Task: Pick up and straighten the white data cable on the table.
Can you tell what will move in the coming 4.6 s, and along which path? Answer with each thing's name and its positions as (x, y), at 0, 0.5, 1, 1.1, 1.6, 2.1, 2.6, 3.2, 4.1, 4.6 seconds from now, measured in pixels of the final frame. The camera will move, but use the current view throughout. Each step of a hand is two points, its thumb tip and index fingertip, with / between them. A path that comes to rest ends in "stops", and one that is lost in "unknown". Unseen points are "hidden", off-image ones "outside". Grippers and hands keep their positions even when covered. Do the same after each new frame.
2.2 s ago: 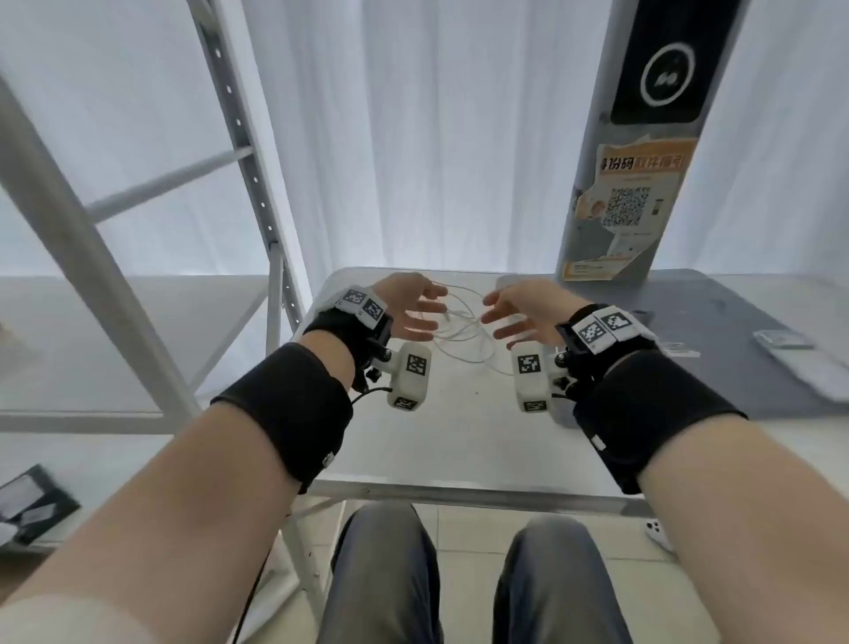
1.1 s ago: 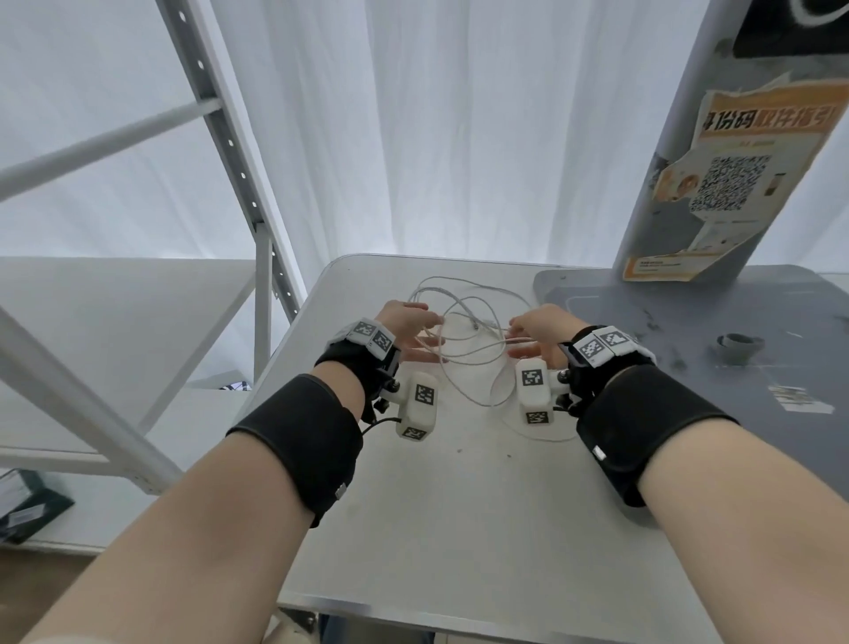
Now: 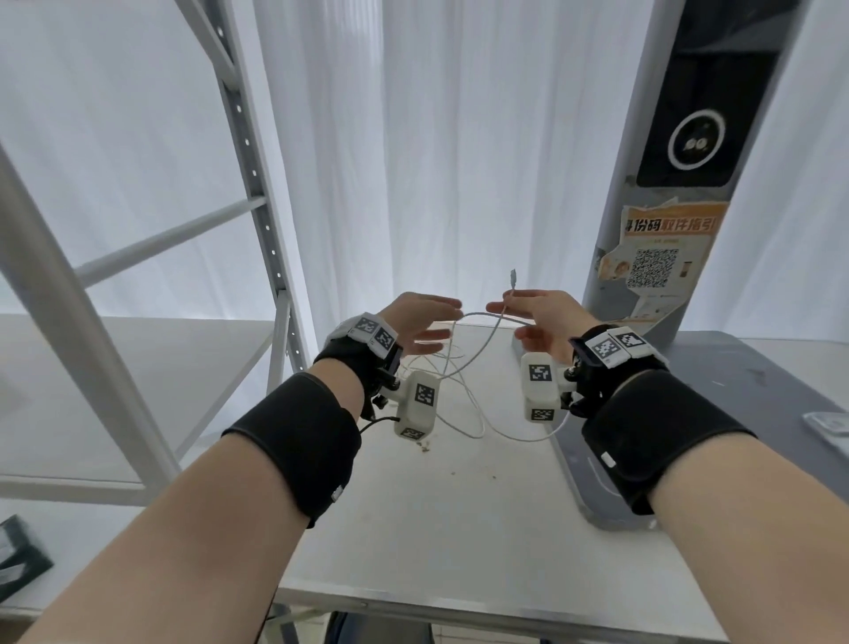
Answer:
white data cable: (460, 369) (454, 362) (458, 374) (456, 375) (455, 375) (461, 373) (469, 378) (477, 383) (476, 382) (470, 382)
left hand: (461, 320)/(462, 311) (474, 311)/(473, 316) (477, 285)/(475, 293) (476, 273)/(478, 283) (469, 252)/(463, 278) (464, 218)/(476, 203) (419, 215)/(405, 214) (454, 219)/(469, 219) (499, 245)/(518, 262) (491, 246)/(486, 266)
right hand: (507, 302)/(507, 302) (536, 283)/(530, 279) (486, 280)/(479, 273) (485, 273)/(476, 272) (555, 218)/(547, 215) (500, 278)/(501, 284) (475, 307)/(470, 304) (466, 266)/(466, 271) (483, 271)/(484, 275) (497, 258)/(495, 270)

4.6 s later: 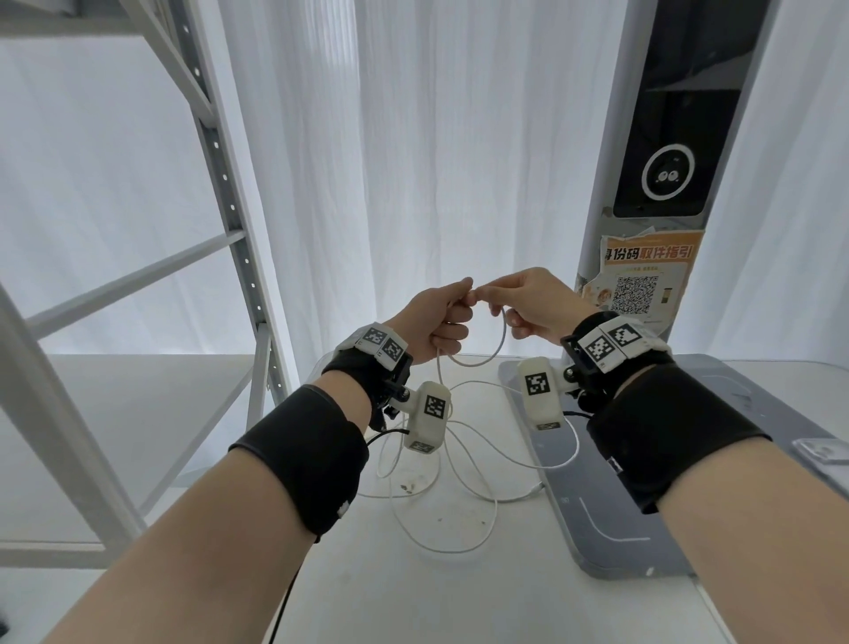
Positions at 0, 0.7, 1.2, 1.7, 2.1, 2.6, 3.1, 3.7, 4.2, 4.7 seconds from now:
white data cable: (454, 422) (449, 414) (449, 421) (447, 419) (448, 418) (447, 419) (449, 413) (450, 419) (447, 407) (456, 399)
left hand: (470, 282)/(466, 304) (446, 278)/(446, 303) (460, 283)/(472, 321) (464, 286)/(464, 316) (460, 283)/(464, 316) (465, 287)/(458, 313) (438, 266)/(442, 280) (470, 295)/(468, 313) (472, 294)/(462, 317) (472, 281)/(463, 307)
right hand: (477, 295)/(476, 306) (511, 275)/(502, 275) (462, 298)/(463, 304) (476, 297)/(475, 303) (483, 287)/(480, 293) (481, 286)/(478, 294) (455, 310)/(459, 335) (473, 286)/(482, 298) (497, 278)/(488, 287) (506, 255)/(500, 274)

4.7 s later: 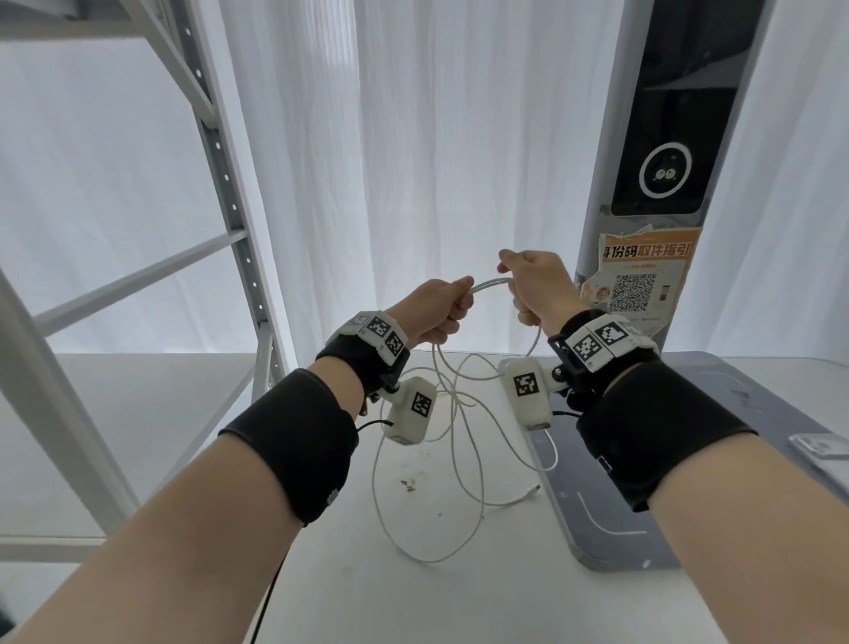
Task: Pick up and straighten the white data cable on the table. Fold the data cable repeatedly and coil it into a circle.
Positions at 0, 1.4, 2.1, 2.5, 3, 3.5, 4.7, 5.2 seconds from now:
white data cable: (455, 394) (454, 340) (456, 348) (456, 358) (455, 364) (459, 361) (443, 331) (429, 339)
left hand: (471, 278)/(462, 304) (454, 241)/(446, 278) (453, 254)/(449, 277) (447, 274)/(455, 285) (446, 278)/(446, 289) (458, 260)/(459, 293) (389, 347)/(400, 348) (343, 363)/(354, 356)
right hand: (505, 253)/(499, 272) (544, 215)/(542, 252) (533, 232)/(532, 264) (518, 241)/(516, 277) (507, 252)/(511, 281) (528, 235)/(537, 257) (594, 230)/(582, 254) (652, 254)/(622, 266)

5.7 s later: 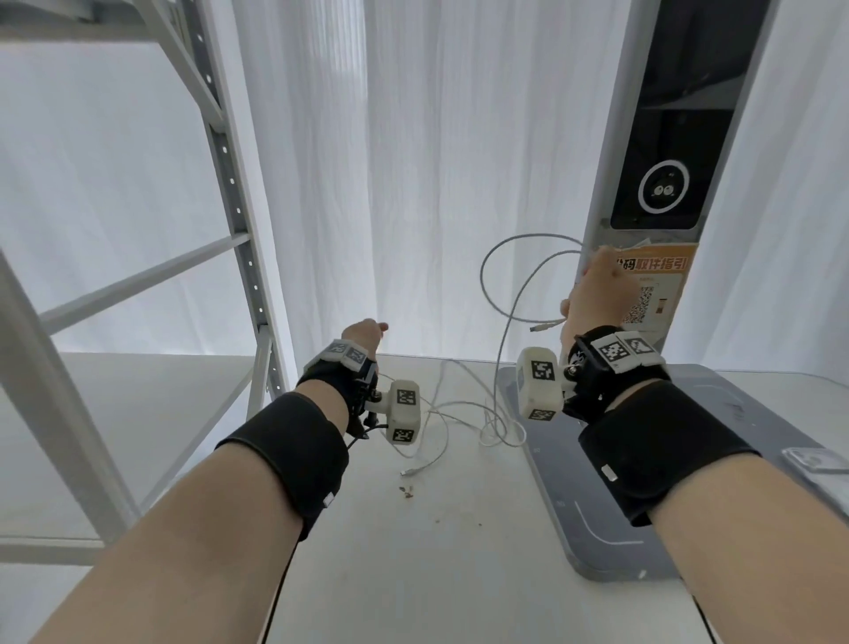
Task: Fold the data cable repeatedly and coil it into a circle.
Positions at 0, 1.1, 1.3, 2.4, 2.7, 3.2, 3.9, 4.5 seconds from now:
white data cable: (500, 352) (480, 357) (482, 362) (482, 363) (482, 347) (480, 346) (483, 337) (482, 326)
left hand: (383, 329)/(388, 325) (472, 268)/(463, 290) (474, 274)/(468, 299) (475, 268)/(467, 301) (487, 277)/(465, 310) (449, 261)/(459, 286) (454, 272)/(470, 319) (449, 263)/(455, 285)
right hand: (601, 265)/(588, 276) (536, 261)/(541, 284) (536, 264)/(538, 290) (531, 234)/(533, 268) (545, 225)/(546, 255) (543, 249)/(541, 276) (559, 241)/(553, 263) (557, 247)/(548, 271)

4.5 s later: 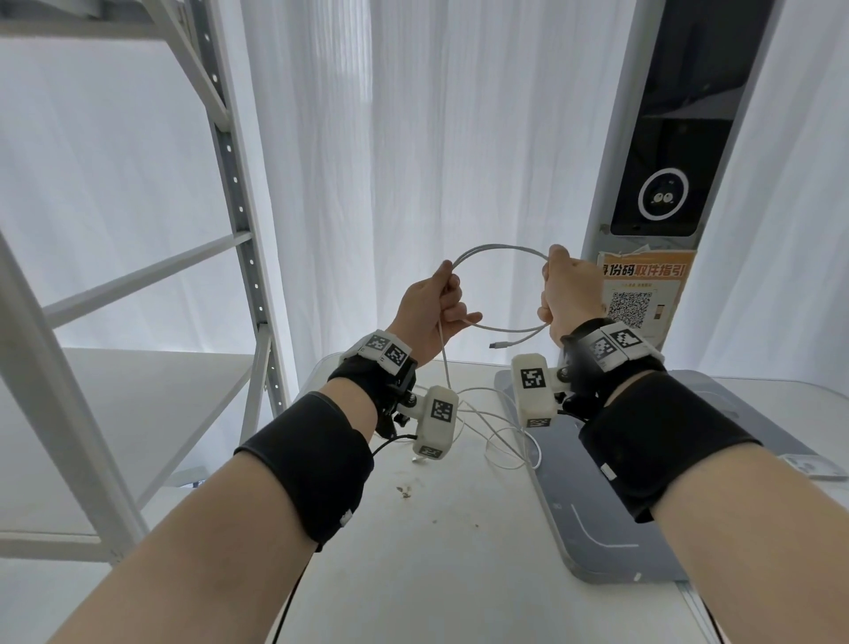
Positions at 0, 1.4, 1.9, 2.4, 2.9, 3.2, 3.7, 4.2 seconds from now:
white data cable: (483, 328) (487, 325) (488, 330) (489, 326) (490, 328) (485, 341) (476, 359) (457, 361)
left hand: (450, 265)/(456, 287) (453, 258)/(466, 265) (443, 245)/(440, 279) (454, 246)/(471, 251) (443, 239)/(474, 240) (436, 247)/(453, 282) (433, 261)/(431, 297) (406, 264)/(412, 292)
right hand: (558, 252)/(548, 274) (558, 260)/(547, 274) (549, 254)/(541, 273) (559, 259)/(547, 275) (550, 260)/(542, 281) (546, 259)/(537, 282) (509, 246)/(518, 255) (433, 340)/(437, 357)

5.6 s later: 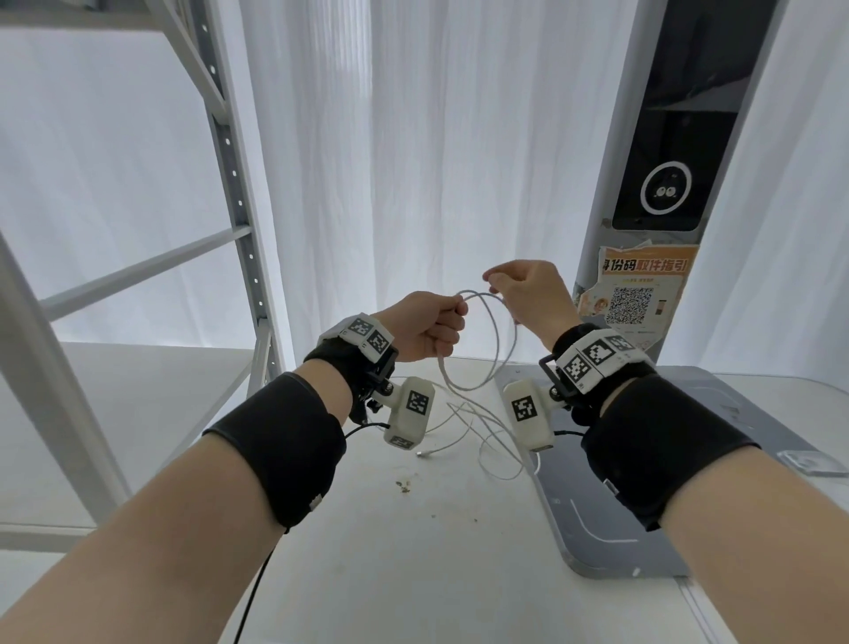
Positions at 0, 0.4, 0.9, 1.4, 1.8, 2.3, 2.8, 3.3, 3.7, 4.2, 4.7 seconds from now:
white data cable: (471, 388) (471, 423) (469, 416) (471, 415) (476, 399) (477, 390) (478, 397) (478, 410) (473, 401) (472, 405) (466, 402)
left hand: (456, 301)/(458, 311) (476, 325)/(472, 325) (476, 314)/(477, 326) (482, 316)/(483, 327) (468, 302)/(464, 311) (469, 305)/(467, 316) (476, 310)/(478, 322) (484, 317)/(485, 326) (486, 306)/(478, 319) (489, 311)/(488, 317) (487, 303)/(486, 323)
right hand: (497, 275)/(484, 278) (460, 270)/(480, 329) (471, 291)/(467, 303) (482, 295)/(474, 290) (501, 272)/(511, 311) (501, 284)/(525, 313) (501, 285)/(521, 310) (480, 286)/(503, 326) (495, 287)/(514, 318) (485, 261)/(490, 316) (482, 276)/(502, 323)

